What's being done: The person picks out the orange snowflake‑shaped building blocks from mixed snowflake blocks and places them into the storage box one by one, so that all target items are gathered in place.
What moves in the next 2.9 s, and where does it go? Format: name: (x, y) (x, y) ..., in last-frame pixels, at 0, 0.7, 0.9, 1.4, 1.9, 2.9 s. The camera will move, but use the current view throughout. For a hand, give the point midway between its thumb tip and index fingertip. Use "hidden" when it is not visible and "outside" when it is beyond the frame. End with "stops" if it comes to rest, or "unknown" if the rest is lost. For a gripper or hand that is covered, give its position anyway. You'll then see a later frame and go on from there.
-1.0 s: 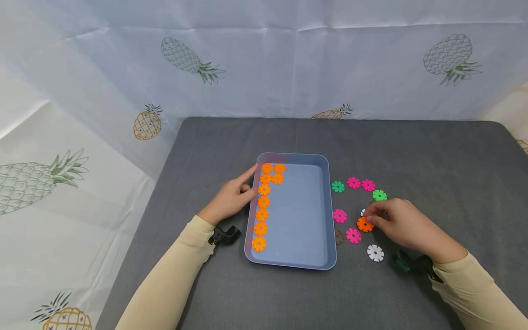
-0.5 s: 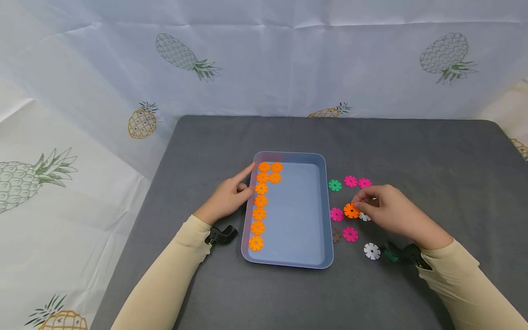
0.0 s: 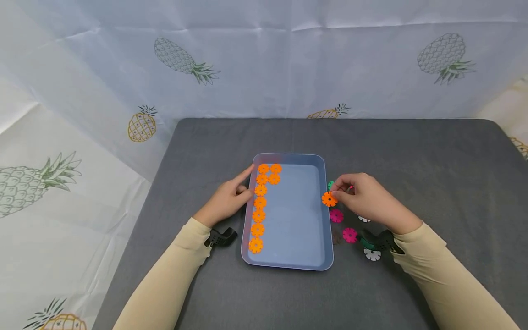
orange snowflake block: (329, 199) (298, 188) (289, 188) (278, 189) (274, 192) (271, 191)
right hand: (334, 197) (303, 185) (294, 185) (283, 184) (282, 190) (276, 194)

